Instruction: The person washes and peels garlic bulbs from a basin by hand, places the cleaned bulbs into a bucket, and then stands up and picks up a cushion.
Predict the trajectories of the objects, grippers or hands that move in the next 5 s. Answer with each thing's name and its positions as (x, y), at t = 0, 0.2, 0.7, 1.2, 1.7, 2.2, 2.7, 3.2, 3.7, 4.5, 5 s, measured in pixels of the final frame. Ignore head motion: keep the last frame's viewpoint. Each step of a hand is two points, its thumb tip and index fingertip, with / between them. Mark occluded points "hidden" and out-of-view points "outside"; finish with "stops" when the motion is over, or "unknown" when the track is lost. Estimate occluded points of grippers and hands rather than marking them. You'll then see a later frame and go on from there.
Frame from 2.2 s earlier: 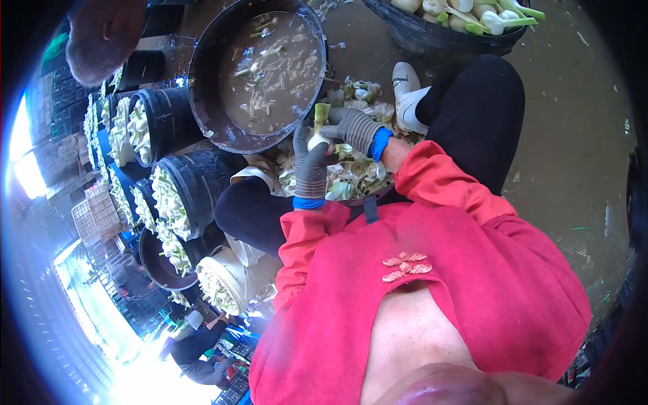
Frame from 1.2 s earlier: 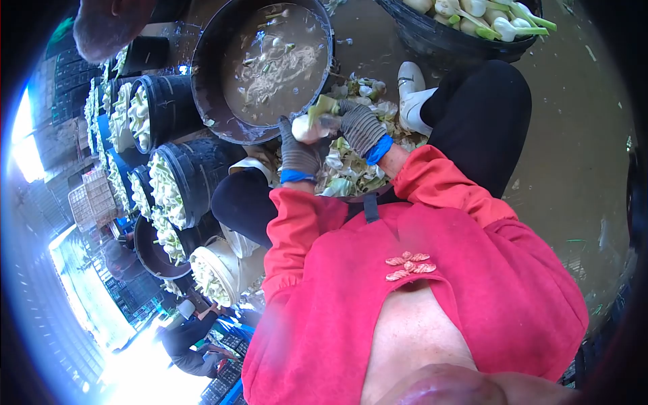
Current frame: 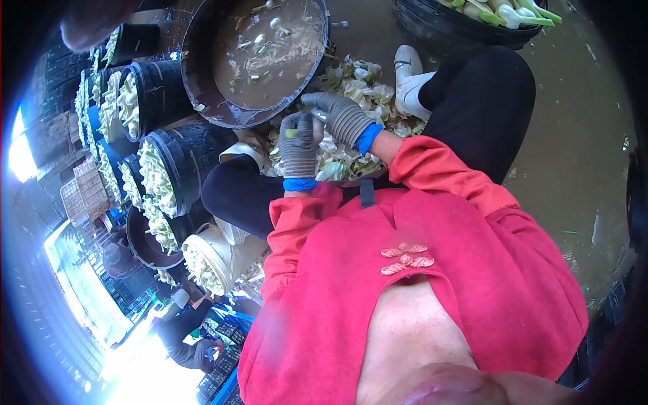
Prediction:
white garlic bulb with green stem: (312, 129) (300, 131) (291, 117) (295, 122) (303, 91) (301, 66) outside outside outside hidden hidden
white garlic bulb with thick green stem: hidden hidden hidden hidden hidden hidden hidden (269, 47) (293, 61) (315, 114) (304, 114)
small paring knife: (318, 113) (314, 116) (332, 96) (315, 117) (328, 91) hidden hidden hidden (312, 97) (326, 96) (322, 100)
left hand: (303, 116)/(303, 117) (278, 115)/(293, 112) (284, 112)/(294, 105) (279, 110)/(291, 110) (286, 79)/(301, 79) (299, 42)/(297, 52) outside (263, 42)/(254, 41) (283, 48)/(283, 40) (316, 115)/(311, 100) (289, 113)/(306, 106)
right hand: (311, 117)/(301, 103) (308, 114)/(298, 106) (323, 101)/(312, 85) (305, 121)/(306, 113) (317, 89)/(320, 72) (312, 134)/(308, 128) (327, 114)/(327, 111) (314, 115)/(307, 108) (306, 95)/(308, 94) (320, 95)/(315, 90) (313, 96)/(315, 96)

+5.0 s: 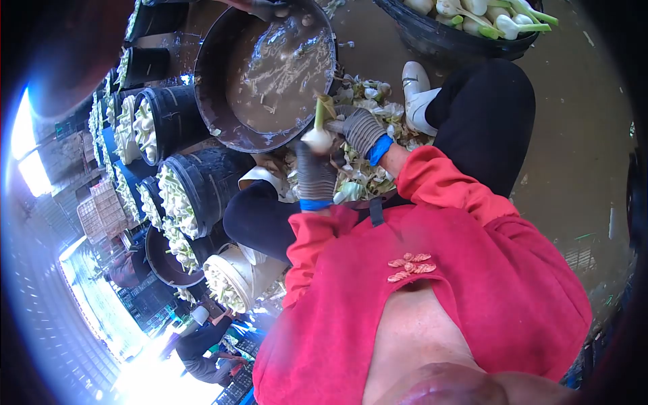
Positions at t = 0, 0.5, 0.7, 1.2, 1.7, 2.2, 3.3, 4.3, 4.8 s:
white garlic bulb with thick green stem: (319, 139) (307, 135) (299, 153) (315, 148) (275, 166) (343, 14) outside stops
white garlic bulb with slim green stem: hidden hidden hidden hidden hidden hidden (331, 111) (329, 132) (314, 140)
small paring knife: (335, 127) (334, 128) hidden hidden hidden hidden (332, 96) (335, 124) (338, 123)
left hand: (305, 142)/(321, 133) (289, 130)/(298, 125) (287, 144)/(288, 140) (320, 139)/(305, 145) (285, 160)/(284, 160) (322, 29)/(332, 21) (310, 96)/(308, 92) (339, 133)/(322, 115) (321, 137)/(316, 125)
right hand: (326, 124)/(328, 123) (329, 127)/(327, 122) (354, 108)/(351, 100) (325, 140)/(318, 123) (350, 164)/(339, 167) (342, 158)/(336, 151) (319, 101)/(330, 81) (330, 121)/(327, 111) (332, 121)/(322, 117)

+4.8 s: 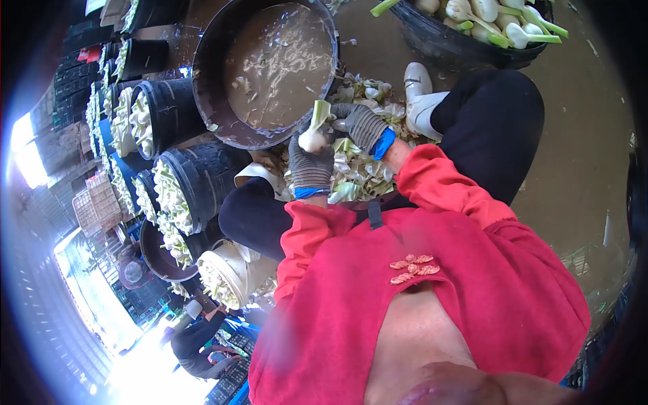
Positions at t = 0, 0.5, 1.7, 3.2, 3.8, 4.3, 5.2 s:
white garlic bulb with slim green stem: (313, 139) (321, 136) (310, 156) (370, 28) (439, 10) stops
small paring knife: (338, 125) (335, 128) (331, 137) hidden hidden hidden hidden
left hand: (320, 138)/(315, 125) (317, 133)/(312, 124) (297, 157)/(297, 142) (325, 43)/(341, 4) (289, 100)/(281, 93) (311, 36)/(314, 28) (313, 88)/(311, 80)
right hand: (332, 122)/(322, 117) (326, 129)/(322, 126) (327, 138)/(324, 120) (340, 130)/(333, 120) (340, 130)/(329, 121) (336, 123)/(336, 114) (333, 119)/(334, 112)

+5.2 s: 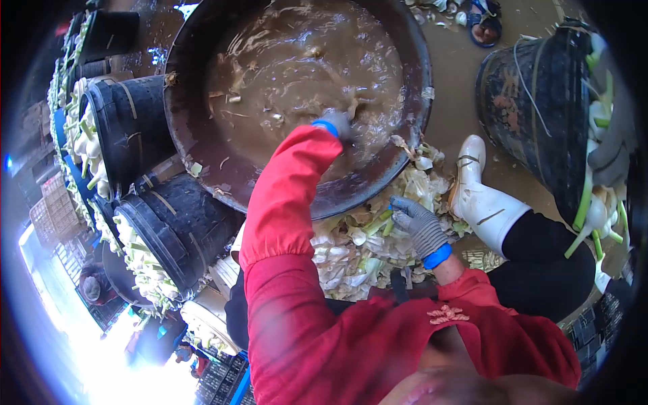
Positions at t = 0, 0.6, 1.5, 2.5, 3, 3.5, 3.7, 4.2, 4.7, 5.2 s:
small stemless garlic bulb: hidden (357, 241) hidden (408, 203) (408, 321) (422, 316) (426, 339) (405, 310) (421, 332) (425, 340)
left hand: (353, 139)/(347, 121) (358, 261)/(351, 221) (366, 273)/(356, 251) (391, 244)/(381, 223) (401, 333)/(400, 311) (421, 329)/(414, 312) (417, 353)/(416, 333) (414, 313)/(393, 294) (418, 349)/(406, 320) (417, 355)/(417, 329)
right hand: (396, 217)/(393, 201) (398, 253)/(401, 222) (491, 267)/(488, 246) (401, 218)/(397, 197) (429, 319)/(429, 284) (430, 307)/(429, 291) (429, 261)/(422, 243) (425, 307)/(425, 291) (445, 254)/(439, 234) (436, 253)/(431, 235)

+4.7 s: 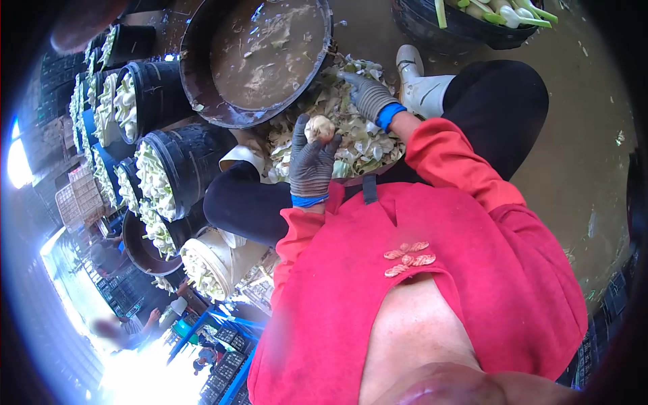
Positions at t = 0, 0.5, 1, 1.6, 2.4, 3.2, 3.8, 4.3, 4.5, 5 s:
left hand: (317, 142)/(304, 119) (315, 145)/(310, 119) (325, 136)/(311, 116) (311, 142)/(298, 124) (218, 101)/(227, 100) (252, 22)/(255, 22) (271, 73)/(274, 62) (238, 70)/(241, 67) (289, 99)/(280, 93) (334, 114)/(331, 102)
right hand: (354, 93)/(342, 77) (350, 99)/(341, 85) (327, 124)/(313, 108) (328, 113)/(321, 93) (326, 113)/(318, 105) (331, 81)/(334, 74) (327, 78)/(328, 70) (323, 89)/(323, 81) (331, 100)/(341, 94) (328, 114)/(331, 109)

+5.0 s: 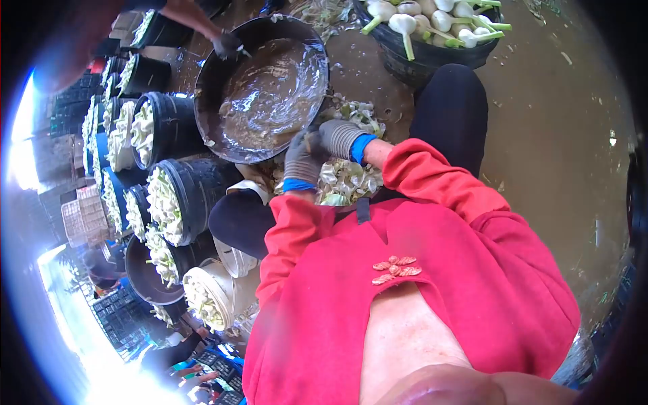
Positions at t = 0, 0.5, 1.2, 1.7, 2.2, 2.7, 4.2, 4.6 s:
left hand: (328, 143)/(326, 133) (309, 140)/(315, 143) (378, 8)/outside outside outside outside unknown
right hand: (323, 143)/(326, 140) (345, 126)/(350, 123) (350, 131)/(351, 133) (532, 82)/(522, 87) (577, 212)/(571, 213) (616, 134)/(610, 137) unknown

